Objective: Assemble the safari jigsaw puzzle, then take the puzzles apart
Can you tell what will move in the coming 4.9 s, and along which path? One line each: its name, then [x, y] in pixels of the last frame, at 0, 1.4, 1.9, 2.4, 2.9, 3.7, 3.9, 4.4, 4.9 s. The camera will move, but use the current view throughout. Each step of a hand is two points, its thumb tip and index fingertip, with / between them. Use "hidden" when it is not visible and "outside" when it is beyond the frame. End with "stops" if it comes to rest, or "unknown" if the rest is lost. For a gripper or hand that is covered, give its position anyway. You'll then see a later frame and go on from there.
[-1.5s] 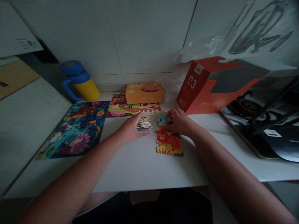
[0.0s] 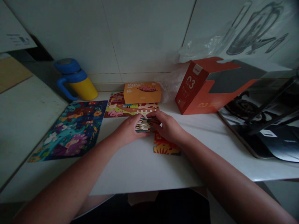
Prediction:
lion face jigsaw piece: [160, 135] [160, 135] [160, 135] [159, 134] [168, 126] [173, 132] [173, 126] [174, 118] [170, 113]
jigsaw piece with yellow leaves: [160, 149] [160, 149] [160, 149] [160, 149] [160, 149] [160, 147] [158, 138] [155, 133] [155, 134]
red and yellow corner jigsaw piece: [173, 151] [173, 151] [173, 151] [173, 151] [173, 151] [173, 149] [170, 140] [166, 129] [167, 128]
right hand: [154, 122]/[147, 117] [148, 133]/[148, 132] [162, 145]/[160, 127] [162, 144]/[161, 131] [167, 128]/[165, 118] [174, 139]/[172, 128] [171, 131]/[169, 123] [171, 121]/[172, 120] [166, 116]/[168, 115]

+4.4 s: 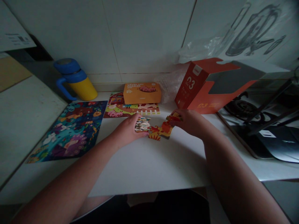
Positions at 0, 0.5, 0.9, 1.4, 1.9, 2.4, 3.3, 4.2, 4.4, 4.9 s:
lion face jigsaw piece: [174, 118] [170, 114] [167, 113] [156, 118] [156, 116] [149, 130] hidden hidden hidden hidden
red and yellow corner jigsaw piece: [166, 129] [166, 128] [166, 128] hidden hidden hidden [170, 128] [150, 119] [150, 120] hidden
left hand: [147, 134]/[142, 119] [147, 134]/[142, 119] [147, 134]/[143, 121] [147, 135]/[141, 111] [146, 136]/[142, 122] [146, 140]/[141, 119] [145, 132]/[139, 117] [147, 137]/[142, 115] [148, 138]/[146, 113] [145, 133]/[142, 117]
right hand: [171, 121]/[172, 120] [166, 116]/[168, 116] [163, 114]/[166, 115] [154, 119]/[151, 114] [156, 118]/[156, 116] [148, 134]/[149, 129] [168, 133]/[171, 124] [153, 121]/[145, 117] [151, 121]/[143, 114] [155, 144]/[156, 131]

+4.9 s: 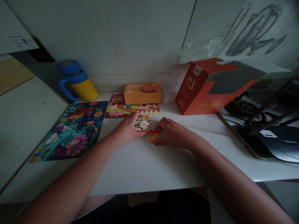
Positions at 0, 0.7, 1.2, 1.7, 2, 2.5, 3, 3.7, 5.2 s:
stack of jigsaw pieces: [142, 123] [143, 125] [145, 125] [148, 125] [148, 127] [151, 127] [156, 123] [153, 142] [158, 121]
jigsaw piece with yellow leaves: [154, 136] [146, 131] hidden hidden hidden hidden hidden hidden hidden
clear bubble wrap bag: [201, 50] [201, 50] [201, 50] [201, 50] [201, 50] [201, 50] [191, 48] [127, 112] [137, 125]
left hand: [146, 133]/[143, 117] [147, 139]/[144, 119] [149, 135]/[146, 116] [151, 137]/[147, 110] [155, 149]/[151, 111] [164, 94]/[165, 86] [171, 61]/[174, 51] [130, 132]/[127, 117] [158, 143]/[162, 131]
right hand: [156, 144]/[157, 131] [148, 134]/[152, 130] [139, 140]/[147, 111] [144, 136]/[146, 120] [144, 139]/[145, 120] [149, 141]/[150, 124] [153, 137]/[155, 120] [156, 158]/[148, 138] [157, 119]/[150, 118]

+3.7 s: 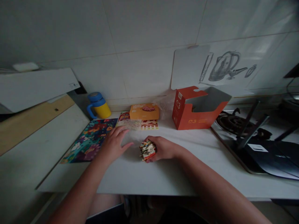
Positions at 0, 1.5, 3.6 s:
stack of jigsaw pieces: [148, 151] [152, 133] [146, 137]
clear bubble wrap bag: [129, 127] [135, 136] [158, 145]
left hand: [131, 142]/[130, 131] [151, 151]/[154, 141] [150, 141]/[151, 136]
right hand: [149, 164]/[144, 147] [150, 132]/[147, 131] [147, 149]/[145, 134]

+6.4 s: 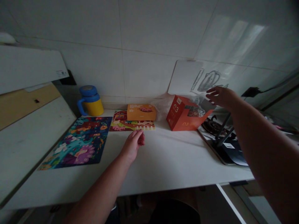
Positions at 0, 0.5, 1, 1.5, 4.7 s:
left hand: [143, 130]/[143, 134] [144, 132]/[142, 137] [146, 134]/[145, 139] [148, 135]/[145, 140] unknown
right hand: [207, 95]/[207, 93] [161, 117]/[162, 111] [158, 123]/[159, 117] [157, 124]/[160, 117] [159, 123]/[158, 112]

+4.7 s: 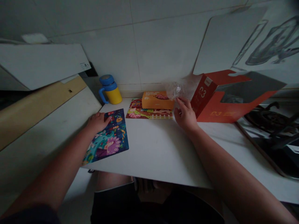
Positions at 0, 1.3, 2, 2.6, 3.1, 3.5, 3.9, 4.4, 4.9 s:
clear bubble wrap bag: [178, 92] [180, 92] [178, 94] [176, 117] [174, 123] [149, 112] [136, 111] [118, 108] [118, 108]
dark blue forest animal puzzle: hidden [135, 145] [162, 141] [162, 139] [162, 139] [162, 139] [162, 139] [162, 139] [162, 143]
right hand: [177, 110]/[176, 98] [178, 110]/[177, 97] [179, 109]/[177, 95] [153, 133]/[144, 123] [195, 98]/[190, 98] [191, 99]/[187, 100] [180, 126]/[185, 122] [182, 132]/[184, 122] [186, 137]/[186, 125]

